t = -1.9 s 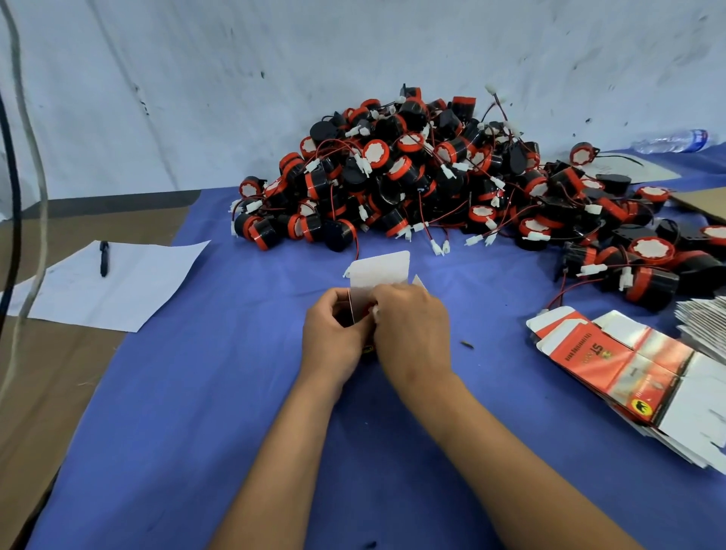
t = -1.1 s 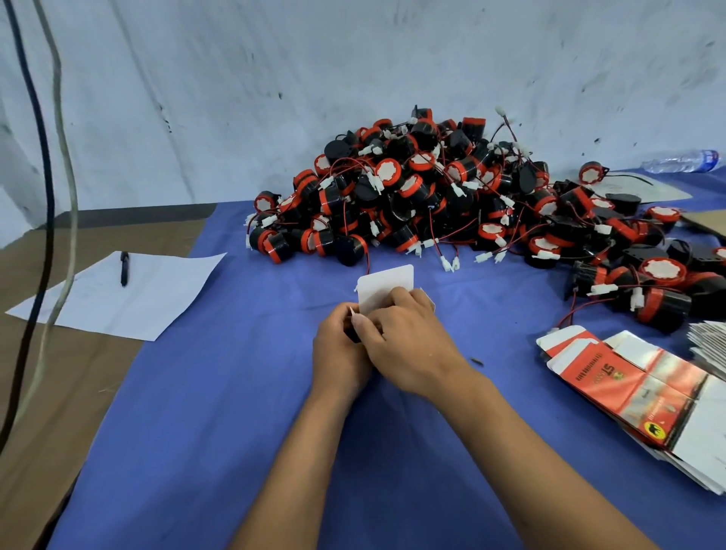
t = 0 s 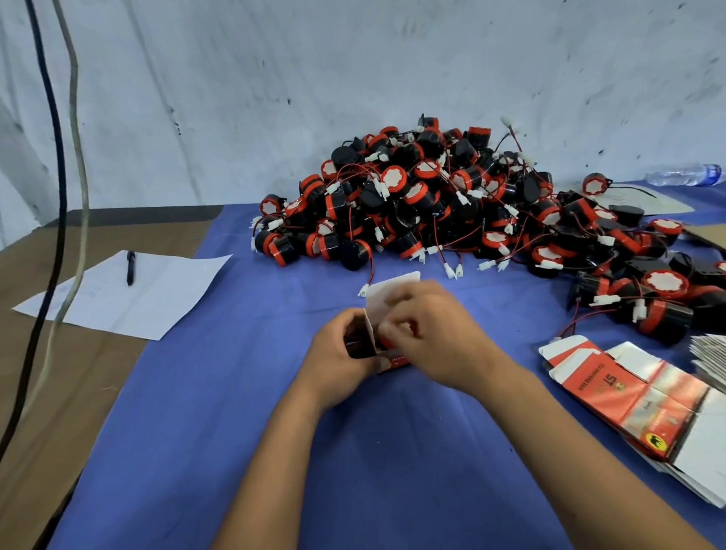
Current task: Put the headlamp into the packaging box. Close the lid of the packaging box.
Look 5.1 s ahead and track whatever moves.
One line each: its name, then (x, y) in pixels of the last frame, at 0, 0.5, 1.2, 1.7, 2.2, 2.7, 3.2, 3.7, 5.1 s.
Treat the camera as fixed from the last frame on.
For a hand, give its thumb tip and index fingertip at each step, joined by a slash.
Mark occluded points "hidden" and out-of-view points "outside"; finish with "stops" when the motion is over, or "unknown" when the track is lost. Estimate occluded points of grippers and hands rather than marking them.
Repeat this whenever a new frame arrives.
red packaging box: (386, 329) (398, 343) (403, 360) (404, 355) (398, 355) (394, 349) (402, 344) (401, 343) (407, 341)
left hand: (384, 366)/(378, 327) (383, 373)/(386, 324) (390, 354)/(394, 332) (399, 373)/(398, 344) (387, 384)/(393, 322) (394, 358)/(390, 342) (381, 341)/(387, 338) (379, 341)/(385, 335) (395, 352)/(392, 324)
right hand: (388, 322)/(395, 345) (424, 314)/(413, 328) (414, 347)/(399, 336) (399, 374)/(405, 348) (416, 328)/(399, 319) (412, 348)/(401, 340) (411, 342)/(414, 341) (411, 335)/(418, 337) (428, 338)/(427, 335)

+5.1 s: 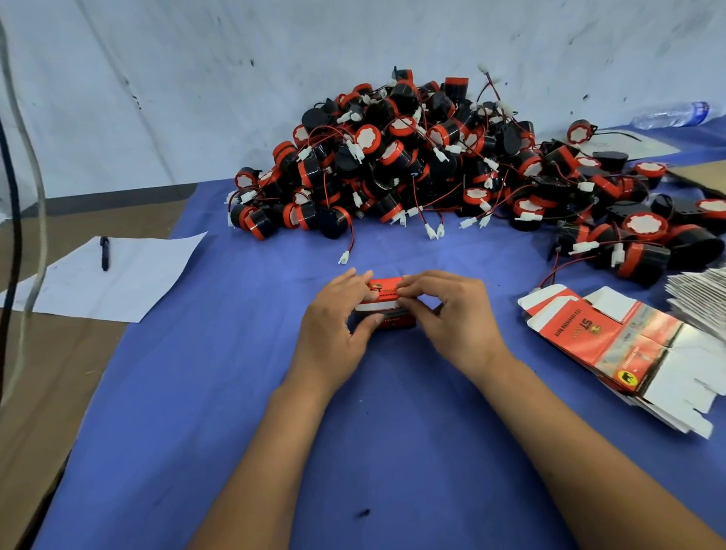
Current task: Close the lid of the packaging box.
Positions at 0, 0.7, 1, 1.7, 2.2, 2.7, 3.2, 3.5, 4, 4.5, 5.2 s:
left hand: (374, 314)/(370, 287) (383, 299)/(381, 301) (380, 306)/(380, 301) (377, 310)/(389, 297) (381, 310)/(378, 302) (401, 313)/(377, 259) (407, 329)/(393, 268) (411, 335)/(400, 271) (411, 337)/(386, 264) (414, 330)/(386, 254) (381, 323)/(362, 283)
right hand: (406, 299)/(404, 295) (398, 297)/(400, 295) (412, 296)/(401, 291) (409, 300)/(399, 293) (398, 301)/(399, 297) (383, 299)/(369, 257) (390, 285)/(373, 252) (401, 276)/(379, 251) (389, 292)/(381, 257) (394, 286)/(382, 265) (389, 307)/(388, 286)

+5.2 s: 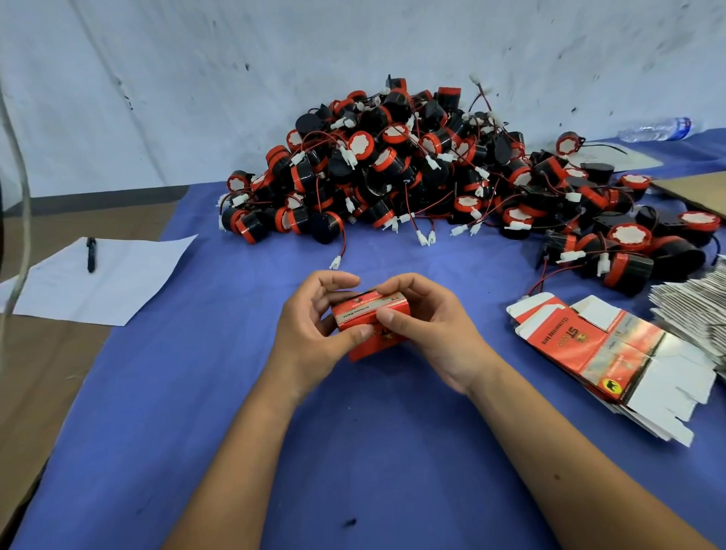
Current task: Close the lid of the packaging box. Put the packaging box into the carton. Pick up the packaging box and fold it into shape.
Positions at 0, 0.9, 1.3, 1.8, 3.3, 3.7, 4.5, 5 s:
red packaging box: (371, 321) (514, 304) hidden hidden hidden hidden hidden hidden
red packaging box: (608, 352) (608, 352) (608, 352) (608, 352) (362, 316) (391, 310) (390, 286) (386, 289)
left hand: (371, 329)/(352, 289) (489, 269)/(516, 266) unknown
right hand: (379, 312)/(378, 292) (532, 266)/(517, 270) unknown

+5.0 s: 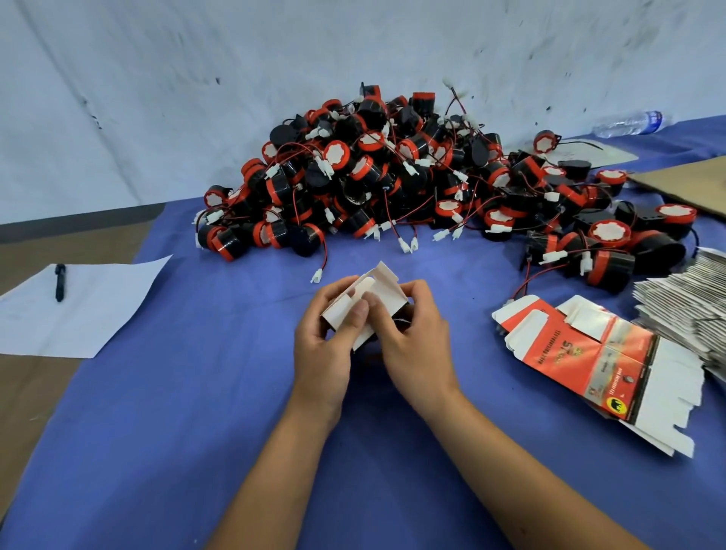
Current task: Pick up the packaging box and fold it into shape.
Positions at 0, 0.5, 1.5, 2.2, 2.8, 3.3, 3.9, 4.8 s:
red packaging box: (365, 304) (370, 332) (365, 297) (370, 310) (364, 315) (366, 316) (364, 320) (371, 306)
left hand: (365, 301)/(365, 282) (361, 304)/(380, 300) (379, 327)/(371, 280) (364, 348)/(354, 260) (354, 337)/(360, 268) (356, 334)/(359, 274) (363, 334)/(359, 274) (372, 332)/(347, 266)
right hand: (367, 292)/(381, 300) (376, 298)/(356, 294) (401, 260)/(364, 271) (362, 304)/(366, 289) (361, 322)/(362, 289) (364, 316)/(356, 287) (373, 327)/(359, 293) (379, 308)/(371, 280)

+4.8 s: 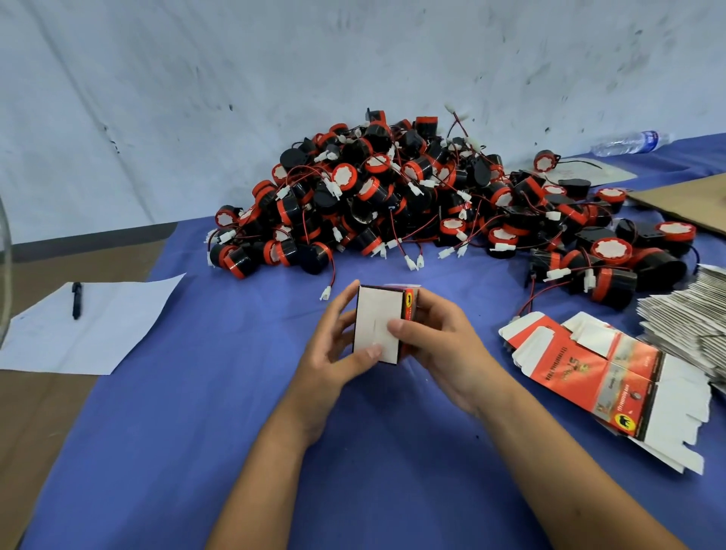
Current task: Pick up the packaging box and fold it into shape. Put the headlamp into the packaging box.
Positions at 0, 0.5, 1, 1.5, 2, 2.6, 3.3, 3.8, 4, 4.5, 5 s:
red packaging box: (382, 323) (381, 332) (387, 332) (394, 303) (386, 305) (356, 309) (304, 326) (297, 328) (306, 329) (333, 335) (340, 348)
black and red headlamp: hidden hidden hidden hidden hidden hidden (315, 235) (339, 281) (371, 310) (366, 325) (330, 326)
black and red headlamp with trailing wire: (315, 257) (315, 257) (315, 257) (315, 257) (315, 257) (315, 257) (315, 257) (325, 257) (334, 269) stops
left hand: (383, 349)/(357, 284) (384, 359)/(376, 288) (392, 364)/(377, 289) (376, 323)/(367, 299) (350, 309)/(352, 300) (331, 305)/(328, 289) (257, 307)/(284, 307) (251, 310)/(275, 328) (280, 306)/(286, 327) (316, 331)/(318, 314) (317, 320)/(335, 306)
right hand: (389, 325)/(381, 298) (379, 333)/(372, 314) (394, 327)/(370, 311) (381, 320)/(389, 283) (377, 325)/(374, 301) (372, 357)/(343, 339) (321, 247)/(309, 232) (326, 290)/(345, 273) (359, 337)/(385, 312) (354, 326)/(377, 289) (332, 302)/(337, 316)

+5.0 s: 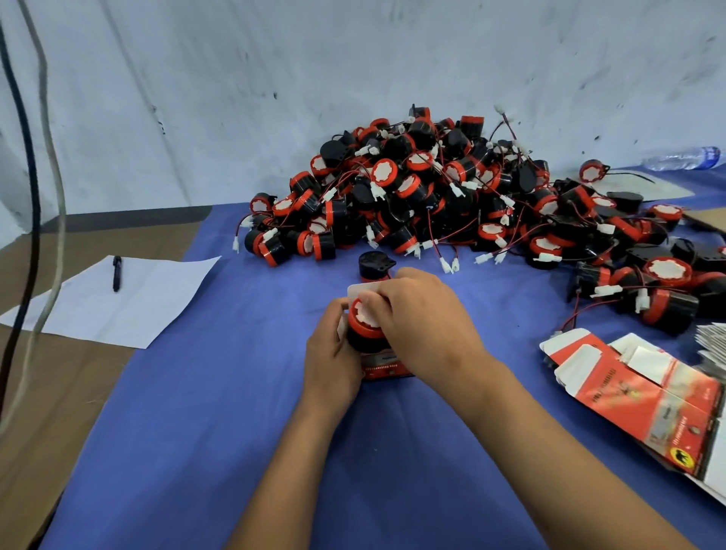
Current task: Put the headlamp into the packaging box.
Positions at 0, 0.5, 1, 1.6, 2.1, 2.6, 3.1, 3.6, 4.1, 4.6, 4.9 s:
red packaging box: (374, 346) (376, 340) (377, 325) (402, 330) (392, 315) (395, 319) (393, 305) (400, 297) (400, 296) (398, 318) (404, 317)
black and red headlamp: (368, 323) (375, 323) (382, 337) (403, 336) hidden hidden hidden hidden hidden hidden hidden
left hand: (354, 316)/(373, 303) (352, 306)/(375, 308) (364, 326)/(372, 309) (395, 326)/(385, 324) (401, 327)/(388, 337) (407, 322)/(387, 338) (398, 321)/(386, 339) (388, 323)/(382, 345) (383, 341)/(387, 342) (397, 343)/(400, 333) (422, 364)/(411, 325)
right hand: (372, 299)/(375, 313) (386, 313)/(394, 310) (405, 332)/(401, 338) (440, 306)/(435, 299) (408, 321)/(402, 325) (417, 321)/(408, 328) (407, 323)/(398, 337) (382, 312)/(383, 331) (367, 329)/(387, 345) (389, 335)/(378, 341) (397, 332)/(388, 336)

